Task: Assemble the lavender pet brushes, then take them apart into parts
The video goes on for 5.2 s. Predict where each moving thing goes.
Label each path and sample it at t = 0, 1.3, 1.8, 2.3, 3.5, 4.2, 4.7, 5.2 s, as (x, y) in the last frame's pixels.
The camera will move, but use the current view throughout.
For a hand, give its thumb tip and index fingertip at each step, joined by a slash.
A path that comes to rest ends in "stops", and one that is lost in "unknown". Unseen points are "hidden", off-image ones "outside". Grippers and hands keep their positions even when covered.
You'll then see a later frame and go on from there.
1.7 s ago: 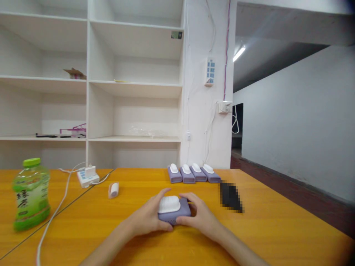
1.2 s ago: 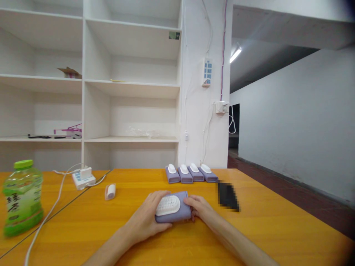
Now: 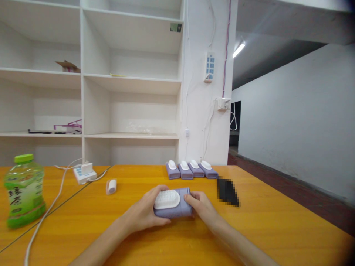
lavender hollow brush body: (171, 206) (159, 207) (143, 195) (138, 197) stops
white oval brush head: (167, 199) (157, 197) (141, 188) stops
lavender end cap: (188, 202) (198, 196) (198, 200) (189, 196) (193, 201) (187, 209) (149, 221) (161, 213)
flat lavender push plate: hidden hidden (169, 204) hidden (167, 202) (162, 184) (166, 187) (190, 198)
metal coil spring: hidden (183, 199) (181, 203) hidden (179, 202) (172, 196) (173, 201) (174, 206)
left hand: (167, 223)/(167, 190) (157, 220)/(161, 190) (142, 202)/(144, 178) (169, 220)/(172, 192) (163, 215)/(171, 191) (161, 184)/(159, 173) (166, 190)/(164, 170) (169, 236)/(173, 196)
right hand: (184, 194)/(186, 203) (195, 185)/(198, 200) (195, 191)/(201, 201) (175, 213)/(168, 205) (188, 209)/(184, 198) (178, 217)/(177, 196) (170, 236)/(167, 200) (182, 208)/(179, 200)

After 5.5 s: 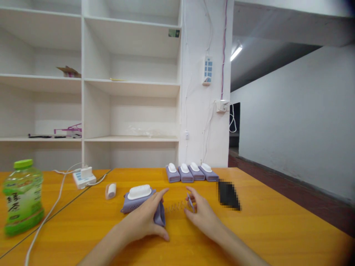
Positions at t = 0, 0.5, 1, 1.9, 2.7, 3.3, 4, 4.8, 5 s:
lavender end cap: (160, 215) (170, 220) (172, 218) (164, 214) (109, 175) (110, 183) stops
flat lavender push plate: (191, 204) (200, 208) (210, 214) hidden hidden hidden hidden hidden (187, 226)
metal coil spring: (176, 207) (181, 212) (180, 212) (177, 213) (179, 211) (179, 212) (177, 212) (167, 218) (165, 219)
left hand: (166, 243)/(168, 190) (176, 243)/(182, 197) (172, 242)/(177, 196) (162, 235)/(172, 202) (115, 175)/(108, 176) (113, 186)/(112, 178) (118, 172)/(115, 167) (185, 231)/(185, 227) (183, 229)/(182, 217)
right hand: (188, 209)/(185, 189) (179, 218)/(173, 207) (179, 216)/(178, 223) (182, 214)/(180, 220) (182, 213)/(179, 216) (181, 214)/(180, 219) (179, 215)/(174, 215) (183, 202)/(182, 216) (183, 202)/(182, 216)

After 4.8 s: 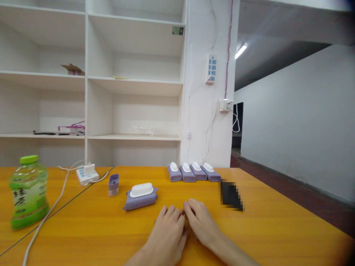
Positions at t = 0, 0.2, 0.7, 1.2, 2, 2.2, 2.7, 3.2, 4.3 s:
flat lavender push plate: hidden (189, 225) (181, 215) (182, 211) (180, 211) (180, 216) (184, 203) (183, 207) (116, 169)
metal coil spring: (169, 216) (167, 218) (160, 218) (158, 215) (166, 215) (166, 218) (162, 215) (169, 218) (114, 190)
left hand: (187, 230)/(187, 226) (185, 229)/(184, 216) (177, 225)/(181, 221) (176, 215)/(181, 209) (176, 213)/(174, 223) (174, 213)/(175, 223) (172, 208)/(172, 214) (168, 226)/(169, 216) (126, 167)/(119, 164)
right hand: (185, 202)/(184, 216) (185, 201)/(184, 215) (183, 235)/(178, 195) (184, 225)/(178, 199) (185, 228)/(177, 199) (185, 228)/(172, 204) (185, 215)/(182, 188) (179, 215)/(180, 203) (176, 220)/(175, 197)

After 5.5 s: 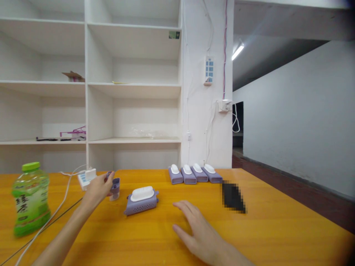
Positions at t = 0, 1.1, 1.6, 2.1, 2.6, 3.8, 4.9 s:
lavender hollow brush body: (141, 204) (141, 204) (141, 204) (141, 204) (141, 204) (181, 216) (179, 231)
white oval brush head: (143, 194) (143, 194) (143, 194) (143, 194) (143, 194) (179, 205) (179, 218)
flat lavender push plate: (109, 176) (114, 181) (120, 181) (117, 181) (116, 181) (114, 183) (114, 183)
left hand: (116, 173)/(114, 183) (117, 181)/(118, 179) (121, 180)/(123, 176) (117, 180)/(118, 179) (116, 177)/(116, 177) (182, 233)/(178, 197) (178, 246)/(175, 196)
right hand: (178, 228)/(174, 205) (178, 234)/(172, 210) (178, 234)/(173, 210) (178, 234)/(173, 210) (178, 235)/(173, 211) (178, 225)/(184, 190) (177, 241)/(177, 197)

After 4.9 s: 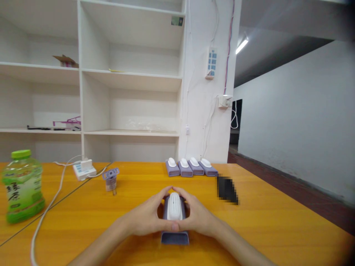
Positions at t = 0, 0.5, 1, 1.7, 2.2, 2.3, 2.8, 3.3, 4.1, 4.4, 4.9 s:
lavender hollow brush body: (175, 220) (173, 220) (172, 218) (170, 217) (177, 206) (178, 205) (176, 199) (175, 194) (180, 208) (174, 209) (172, 214)
white oval brush head: (175, 208) (172, 207) (170, 202) (169, 202) (170, 199) (171, 199) (168, 192) (165, 193) (168, 199) (160, 206) (161, 204)
left hand: (173, 234)/(172, 187) (175, 233)/(175, 190) (173, 222)/(171, 184) (169, 219)/(172, 185) (169, 218)/(177, 181) (170, 215)/(178, 180) (173, 202)/(168, 176) (176, 199)/(172, 195) (170, 199)/(169, 191) (166, 188)/(174, 193) (165, 187)/(176, 197)
right hand: (173, 229)/(174, 188) (172, 225)/(174, 187) (172, 217)/(172, 187) (173, 240)/(174, 186) (177, 223)/(175, 179) (180, 217)/(173, 180) (178, 207)/(167, 185) (181, 214)/(157, 199) (170, 219)/(180, 181) (172, 227)/(172, 190) (171, 231)/(170, 193)

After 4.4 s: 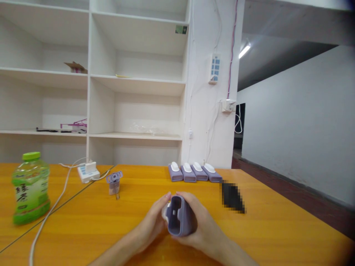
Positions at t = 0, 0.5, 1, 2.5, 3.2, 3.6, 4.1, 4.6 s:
lavender hollow brush body: (180, 216) (178, 221) (181, 215) (186, 208) (185, 211) (185, 211) (189, 203) (192, 216)
white oval brush head: (165, 212) (167, 210) (166, 214) (171, 206) (170, 207) (170, 208) (172, 206) (151, 200)
left hand: (172, 194)/(180, 199) (171, 193)/(181, 204) (170, 198)/(182, 202) (173, 203)/(183, 200) (172, 202)/(180, 202) (171, 203)/(179, 203) (168, 198)/(176, 201) (149, 211)/(155, 193)
right hand: (178, 235)/(178, 196) (176, 240)/(175, 199) (177, 231)/(179, 194) (178, 228)/(184, 190) (177, 231)/(182, 191) (177, 230)/(182, 191) (181, 216)/(188, 184) (192, 191)/(183, 200)

